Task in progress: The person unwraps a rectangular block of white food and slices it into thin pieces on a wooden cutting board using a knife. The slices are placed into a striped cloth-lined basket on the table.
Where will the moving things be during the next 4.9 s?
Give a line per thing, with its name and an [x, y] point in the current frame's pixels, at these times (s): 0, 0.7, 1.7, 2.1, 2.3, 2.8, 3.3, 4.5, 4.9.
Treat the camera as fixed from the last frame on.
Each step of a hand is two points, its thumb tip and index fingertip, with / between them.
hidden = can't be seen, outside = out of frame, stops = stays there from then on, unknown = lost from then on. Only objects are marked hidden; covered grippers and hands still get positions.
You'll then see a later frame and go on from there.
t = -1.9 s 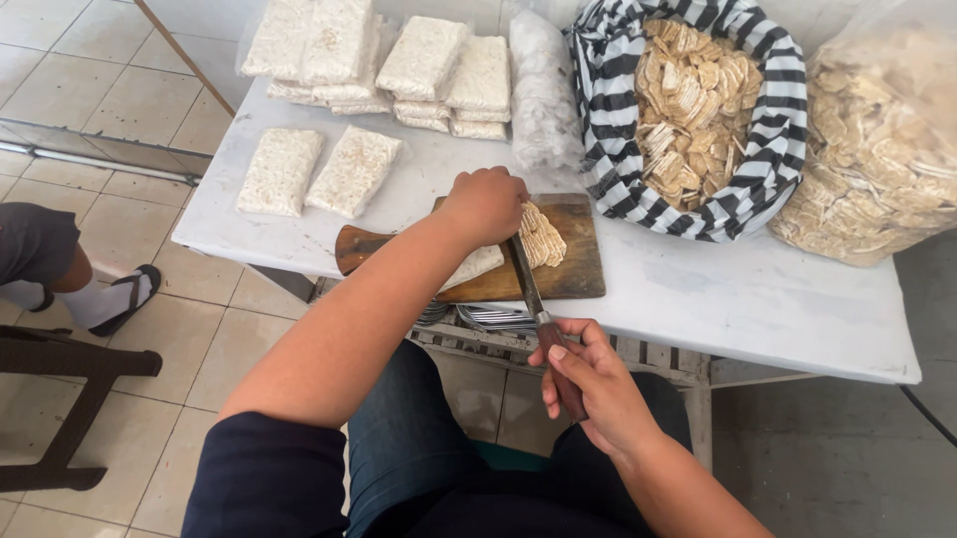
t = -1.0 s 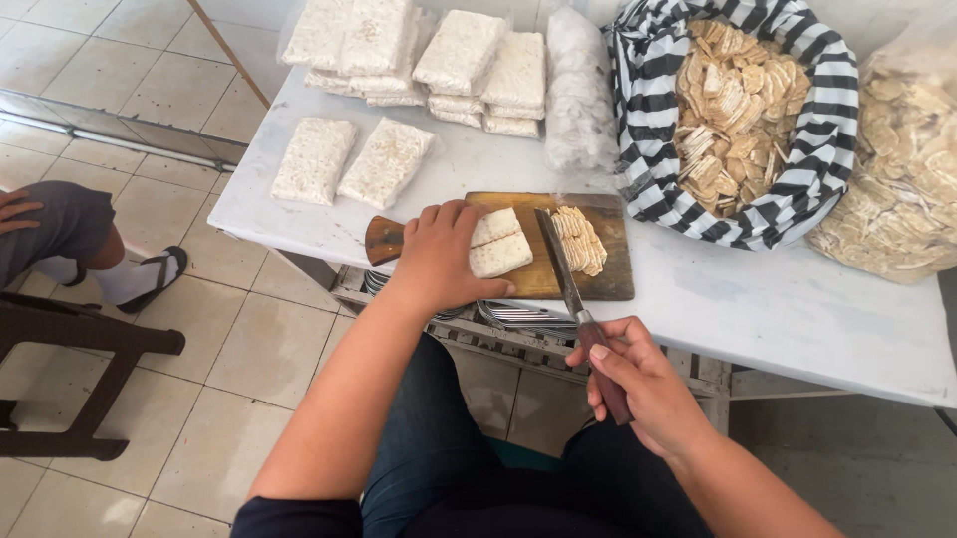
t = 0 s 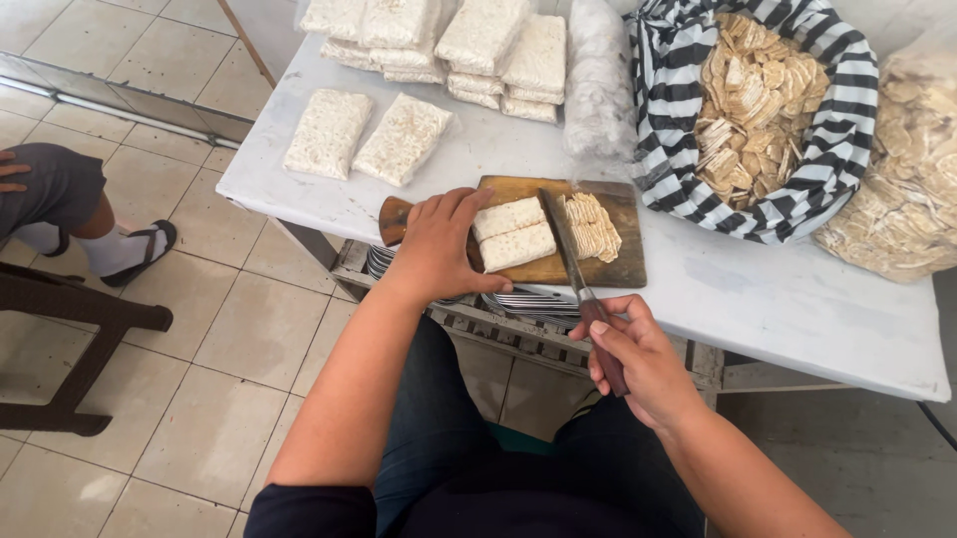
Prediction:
knife with brown wooden handle: [580, 288] [568, 290] [572, 287] [576, 283] [577, 294] [579, 297] [556, 275] [584, 310] [592, 306]
unwrapped white tempeh block, split lengthwise: [504, 236] [493, 240] [502, 237] [500, 237] [507, 239] [505, 240] [504, 240] [526, 238] [526, 238]
left hand: [506, 290]/[487, 189] [506, 276]/[494, 203] [510, 271]/[502, 208] [529, 261]/[514, 209] [531, 252]/[519, 212] [530, 252]/[521, 216] [529, 253]/[518, 219] [480, 502]/[555, 463] [513, 526]/[568, 481]
right hand: [598, 325]/[592, 310] [587, 325]/[582, 310] [591, 320]/[590, 313] [597, 316]/[594, 310] [601, 326]/[595, 321] [600, 330]/[597, 326] [567, 303]/[574, 301] [615, 347]/[611, 341] [619, 343]/[615, 339]

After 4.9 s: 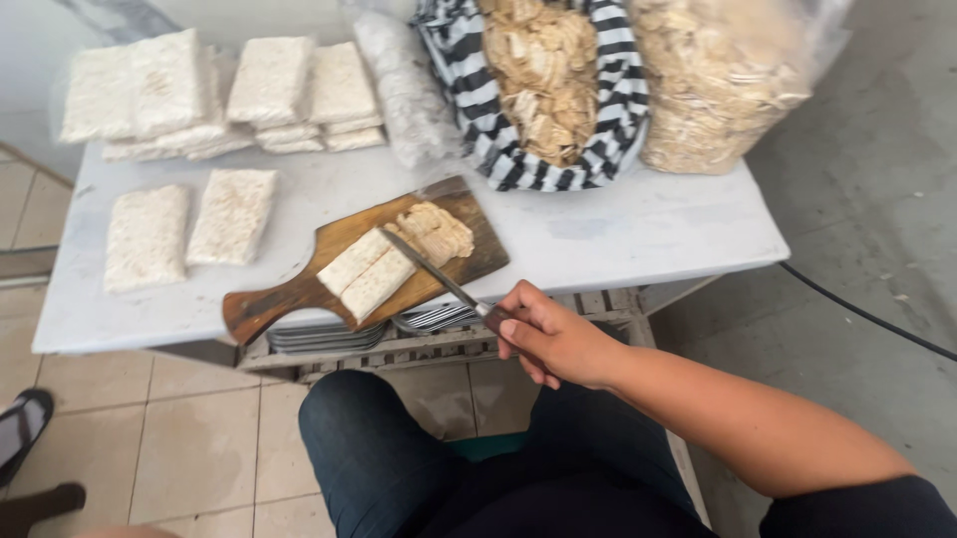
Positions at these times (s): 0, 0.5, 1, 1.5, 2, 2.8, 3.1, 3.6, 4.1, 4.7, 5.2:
knife with brown wooden handle: [470, 302] [468, 288] [460, 288] [451, 287] [454, 298] [446, 295] [444, 298] [466, 319] [447, 292] [424, 286] [446, 305]
left hand: outside/[449, 507] [398, 291]/[385, 258] [377, 265]/[345, 236] [386, 273]/[353, 243] [396, 287]/[357, 241] [392, 275]/[367, 242] stops
right hand: [505, 326]/[503, 322] [502, 310]/[500, 304] [495, 305]/[487, 307] [481, 308]/[475, 307] [483, 316]/[479, 313] [475, 322]/[473, 315] [472, 324]/[473, 319] [497, 347]/[501, 347] [473, 315]/[476, 310] [447, 308]/[454, 304] [473, 330]/[481, 328]

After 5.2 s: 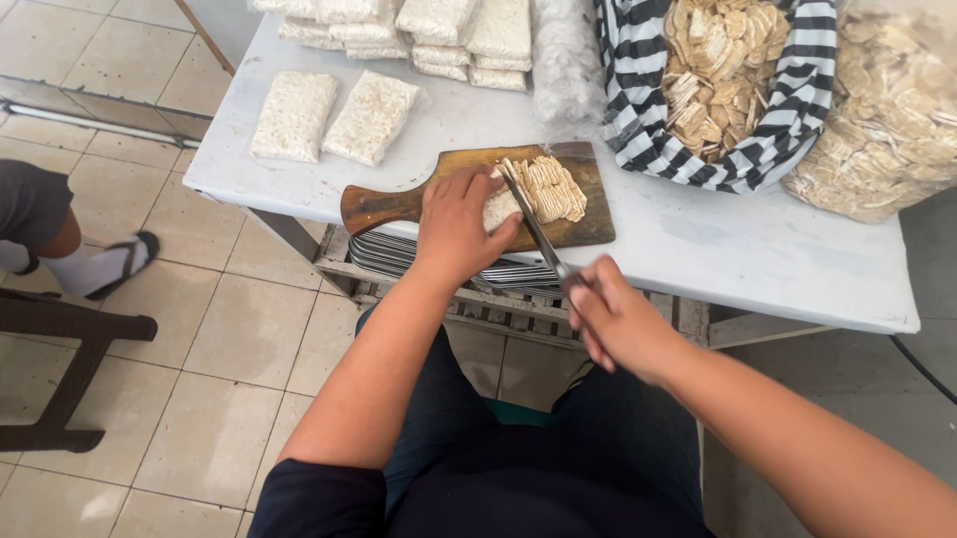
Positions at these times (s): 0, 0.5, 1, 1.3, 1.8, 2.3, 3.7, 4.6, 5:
knife with brown wooden handle: [553, 262] [561, 264] [559, 273] [551, 249] [555, 261] [563, 280] [560, 278] [555, 259] [539, 238]
right hand: [573, 292]/[579, 294] [581, 296]/[581, 294] [584, 307]/[586, 306] [566, 273]/[568, 271] [574, 289]/[576, 289] [583, 315]/[586, 309] [582, 311]/[581, 310] [579, 297]/[579, 293] [554, 271]/[559, 269]

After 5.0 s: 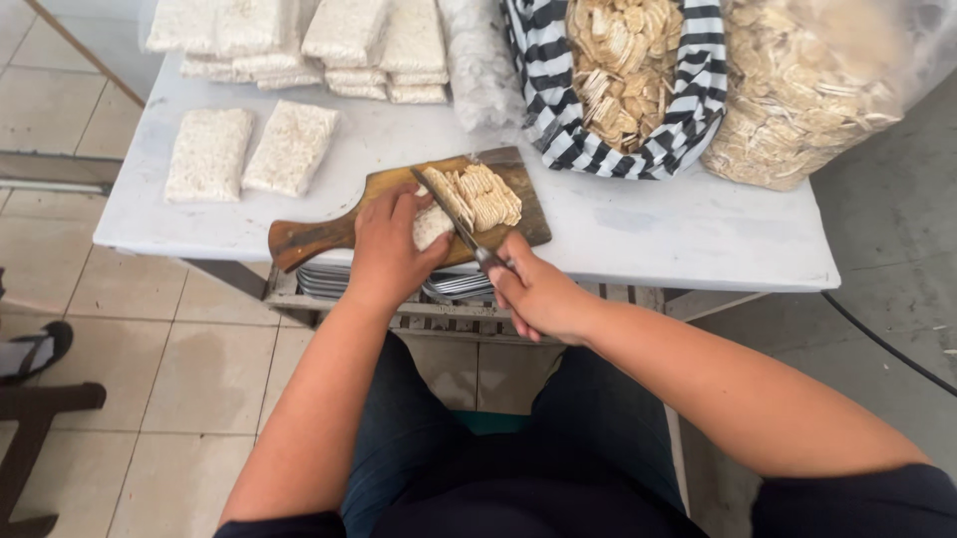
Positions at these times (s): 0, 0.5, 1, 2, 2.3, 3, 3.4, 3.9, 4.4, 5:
knife with brown wooden handle: [474, 245] [482, 251] [494, 263] [475, 243] [486, 258] [485, 266] [488, 254] [471, 251] [494, 257] [467, 248]
right hand: [494, 276]/[499, 272] [507, 276]/[507, 274] [519, 291]/[519, 288] [497, 270]/[500, 265] [509, 286]/[510, 283] [506, 289]/[510, 288] [513, 279]/[514, 277] [490, 275]/[494, 273] [515, 284]/[517, 284] [488, 274]/[491, 271]

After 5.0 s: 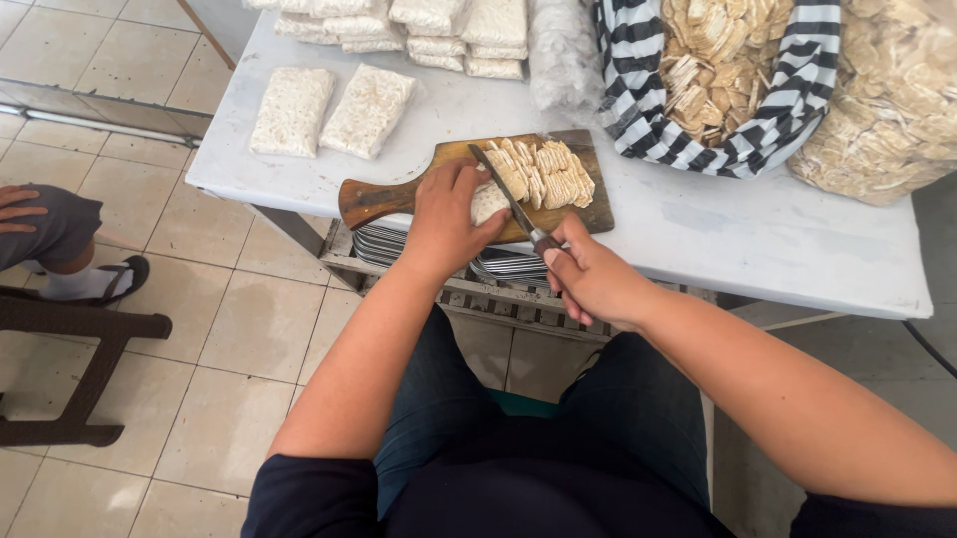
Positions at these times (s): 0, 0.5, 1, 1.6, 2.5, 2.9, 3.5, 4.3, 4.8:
knife with brown wooden handle: [529, 229] [554, 233] [554, 251] [551, 247] [536, 233] [553, 236] [527, 228] [553, 250] [552, 254]
right hand: [547, 258]/[550, 255] [574, 267]/[576, 264] [577, 283]/[578, 281] [574, 276]/[576, 274] [556, 262]/[558, 262] [573, 269]/[575, 269] [546, 257]/[550, 255] [579, 282]/[579, 280] [571, 280]/[573, 279]

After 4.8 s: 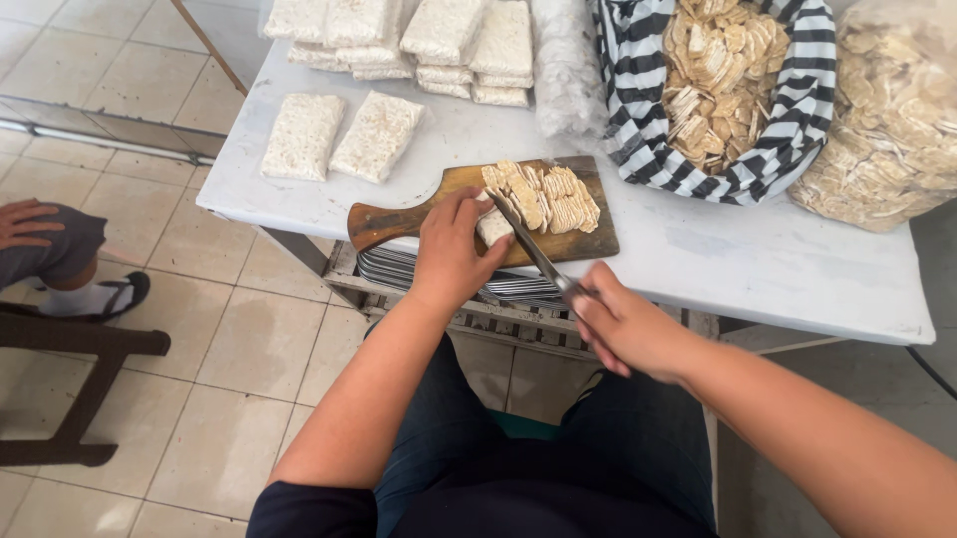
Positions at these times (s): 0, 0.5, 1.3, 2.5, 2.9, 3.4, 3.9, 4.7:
right hand: [577, 305]/[578, 304] [573, 292]/[574, 289] [589, 318]/[591, 319] [586, 308]/[585, 306] [576, 300]/[582, 304] [599, 319]/[599, 319] [577, 300]/[578, 300] [606, 312]/[605, 316]

